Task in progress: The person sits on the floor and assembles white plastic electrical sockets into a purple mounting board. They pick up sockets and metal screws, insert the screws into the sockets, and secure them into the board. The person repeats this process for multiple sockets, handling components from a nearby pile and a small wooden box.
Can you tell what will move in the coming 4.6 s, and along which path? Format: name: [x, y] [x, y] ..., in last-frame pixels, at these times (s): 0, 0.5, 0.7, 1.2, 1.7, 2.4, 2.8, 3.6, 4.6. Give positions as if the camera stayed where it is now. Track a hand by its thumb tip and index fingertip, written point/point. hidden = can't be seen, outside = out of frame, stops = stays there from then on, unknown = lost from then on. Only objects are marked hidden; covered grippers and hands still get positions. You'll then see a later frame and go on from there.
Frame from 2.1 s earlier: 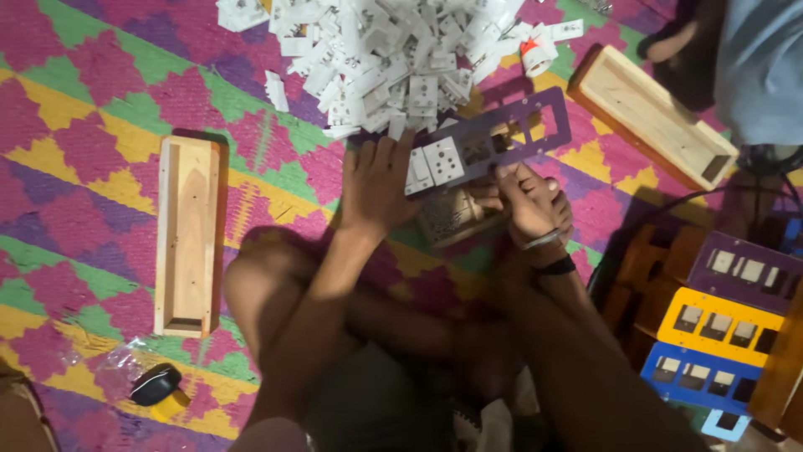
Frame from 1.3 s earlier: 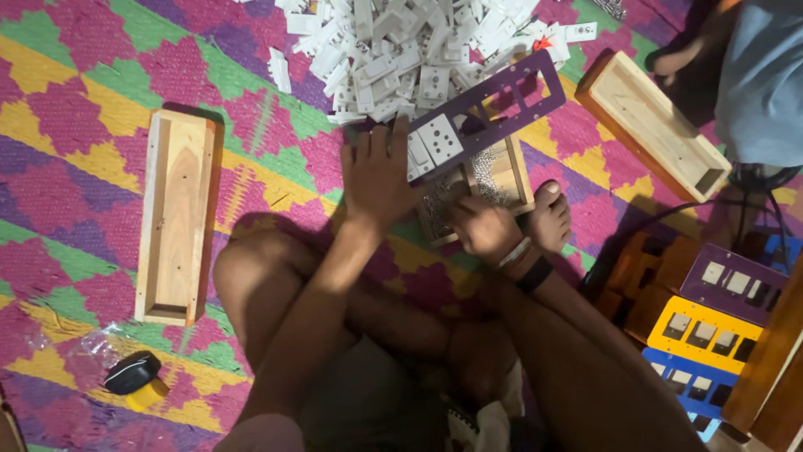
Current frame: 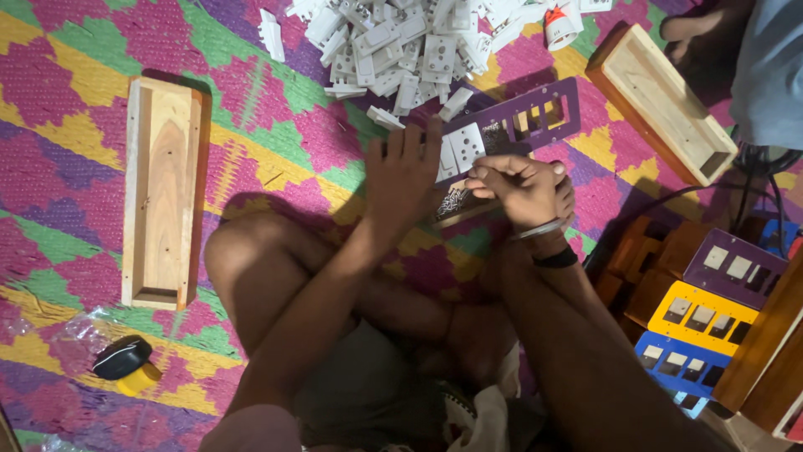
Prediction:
purple mounting board: [483, 138] [483, 136] [467, 98] [471, 118] [478, 131] [480, 144] [483, 161] [484, 167] [506, 150]
left hand: [437, 180]/[435, 118] [439, 184]/[429, 117] [433, 159]/[403, 92] [436, 172]/[410, 105] [433, 179]/[422, 113] [433, 192]/[432, 123] [434, 192]/[441, 134] [445, 199]/[448, 139] [459, 211]/[491, 175]
right hand: [482, 171]/[478, 162] [474, 165]/[485, 176] [454, 199]/[452, 182] [460, 191]/[459, 186] [488, 189]/[495, 196] [507, 168]/[505, 162] [494, 155]/[490, 153] [480, 156]/[484, 155] [540, 150]/[519, 168]

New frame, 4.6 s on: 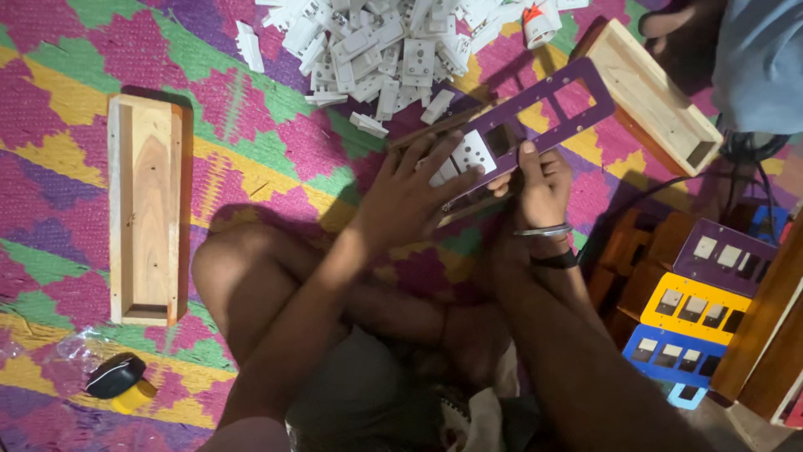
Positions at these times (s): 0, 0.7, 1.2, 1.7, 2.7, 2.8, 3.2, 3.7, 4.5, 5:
purple mounting board: [494, 144] [434, 98] [462, 116] [477, 125] [472, 121] [471, 122] [474, 124] [476, 127] [464, 112] [474, 121]
left hand: [449, 207]/[479, 170] [405, 158]/[409, 103] [422, 172]/[433, 119] [435, 184]/[448, 131] [429, 174]/[448, 132] [430, 174]/[450, 133] [434, 178]/[448, 130] [430, 177]/[451, 136] [429, 168]/[448, 128] [442, 181]/[447, 127]
right hand: [529, 143]/[509, 162] [477, 183]/[475, 174] [497, 154]/[494, 148] [494, 152]/[488, 148] [488, 149]/[489, 140] [488, 151]/[489, 139] [486, 154]/[491, 144] [480, 163]/[498, 135] [490, 178]/[489, 172] [485, 187]/[475, 171]

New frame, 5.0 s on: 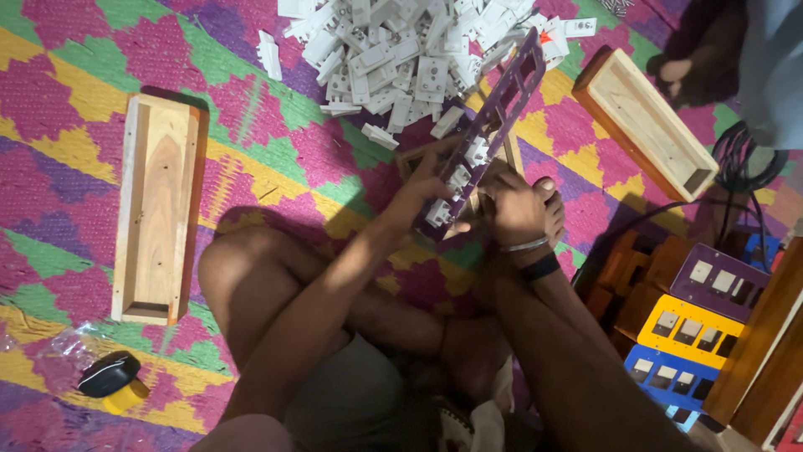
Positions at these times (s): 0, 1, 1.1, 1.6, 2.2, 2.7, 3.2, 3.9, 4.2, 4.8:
purple mounting board: [481, 138] [493, 167] [493, 168] [491, 161] [503, 169] [506, 172] [379, 77] [430, 104] [452, 137] [376, 73]
narrow white switch module: [447, 122] [447, 122] [447, 122] [447, 122] [447, 122] [447, 122] [447, 122] [492, 141] [480, 152] [467, 113]
left hand: [448, 194]/[454, 142] [460, 217]/[474, 164] [461, 217]/[476, 164] [461, 216]/[474, 166] [464, 229]/[481, 178] [470, 230]/[488, 173] [379, 136]/[326, 77] [408, 157]/[374, 84] [413, 187]/[413, 109] [373, 136]/[321, 72]
right hand: [487, 202]/[478, 187] [499, 176]/[498, 175] [498, 176]/[498, 175] [490, 179]/[496, 173] [503, 176]/[520, 177] [525, 165]/[531, 166] [463, 119]/[470, 112] [513, 143]/[513, 129] [499, 144]/[499, 128] [509, 139]/[508, 122]

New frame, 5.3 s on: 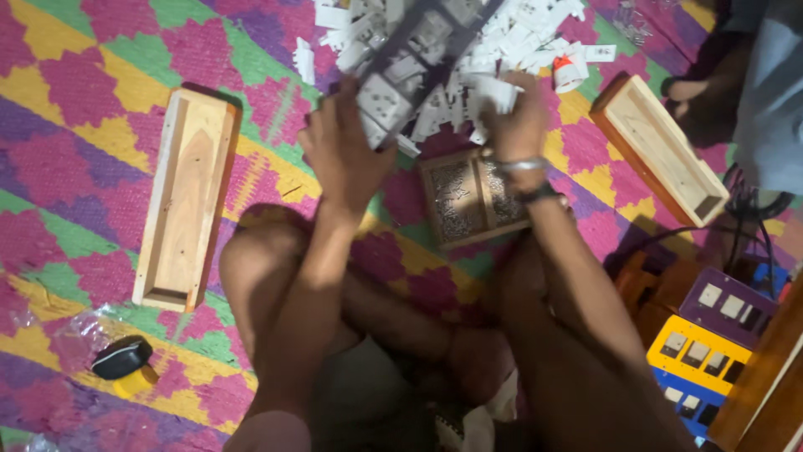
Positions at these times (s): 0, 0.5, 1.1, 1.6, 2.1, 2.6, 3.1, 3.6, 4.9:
purple mounting board: [401, 73] [465, 140] [458, 128] [459, 139] [469, 153] [471, 160] [482, 163] [466, 142] [484, 187]
white five-pin socket: [494, 95] [480, 138] [468, 123] [471, 134] [483, 149] [487, 155] [495, 156] [477, 134] [501, 183]
left hand: [392, 136]/[347, 71] [444, 190]/[431, 115] [432, 173]/[414, 103] [427, 185]/[422, 110] [438, 198]/[438, 124] [437, 197]/[443, 133] [451, 207]/[447, 139] [435, 197]/[422, 125] [450, 195]/[463, 153]
right hand: [485, 101]/[503, 78] [489, 137]/[498, 139] [448, 227]/[439, 207] [461, 223]/[453, 213] [502, 182]/[501, 174] [496, 178]/[495, 172] [506, 174]/[508, 174] [479, 201]/[477, 192] [510, 171]/[508, 168]

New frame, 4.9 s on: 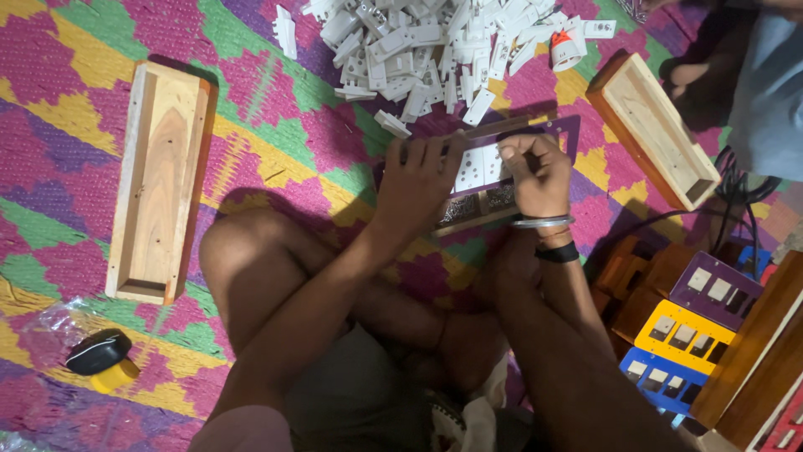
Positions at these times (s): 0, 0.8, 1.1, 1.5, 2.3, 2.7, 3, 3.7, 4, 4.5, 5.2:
purple mounting board: [479, 166] [475, 140] [481, 158] [441, 118] [470, 149] [472, 149] [472, 151] [468, 155] [460, 150] stops
white five-pin socket: [497, 162] [489, 132] [490, 156] [452, 101] [482, 136] [484, 136] [484, 139] [480, 138] [474, 130] stops
left hand: [444, 174]/[457, 130] [445, 187]/[436, 112] [448, 205]/[488, 162] [418, 166]/[433, 92] [443, 185]/[462, 129] [448, 184]/[466, 124] [451, 185]/[469, 126] [440, 174]/[479, 155] [436, 166]/[475, 170] [441, 171]/[462, 132] [443, 164]/[480, 160]
right hand: [506, 149]/[504, 146] [542, 140]/[539, 160] [536, 146]/[514, 163] [501, 183]/[500, 168] [508, 154]/[503, 151] [503, 152]/[498, 150] [501, 151]/[496, 158] [496, 153]/[503, 149] [480, 168]/[505, 126] [522, 167]/[518, 173] [488, 197]/[508, 135]

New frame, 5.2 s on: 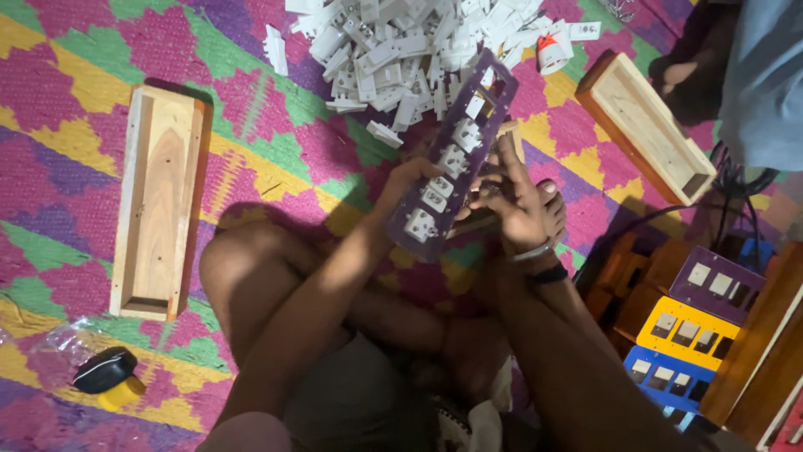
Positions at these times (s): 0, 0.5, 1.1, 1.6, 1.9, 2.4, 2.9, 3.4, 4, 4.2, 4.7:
purple mounting board: [454, 157] [452, 152] [460, 160] [474, 175] [474, 177] [480, 183] [483, 186] [363, 102] [432, 135] [435, 137] [436, 145]
white five-pin socket: [467, 136] [465, 132] [473, 142] [486, 168] [485, 168] [491, 174] [492, 180] [369, 59] [452, 131] [455, 133] [453, 141]
narrow white switch module: [470, 114] [470, 114] [470, 114] [470, 114] [470, 114] [470, 114] [470, 114] [466, 114] [504, 133] [497, 124] [477, 128]
left hand: [439, 170]/[475, 164] [439, 167]/[466, 162] [449, 185]/[458, 134] [460, 208]/[476, 152] [462, 207]/[475, 152] [469, 214]/[482, 157] [469, 221]/[483, 166] [369, 110]/[351, 59] [407, 168]/[431, 106] [411, 172]/[434, 111] [420, 189]/[431, 118]
right hand: [486, 200]/[502, 138] [497, 199]/[493, 184] [494, 186]/[493, 181] [499, 160]/[499, 155] [495, 160]/[496, 153] [508, 155]/[510, 158] [515, 160]/[530, 159] [466, 103]/[482, 101] [528, 132]/[536, 111] [513, 138]/[519, 128] [489, 142]/[494, 137]

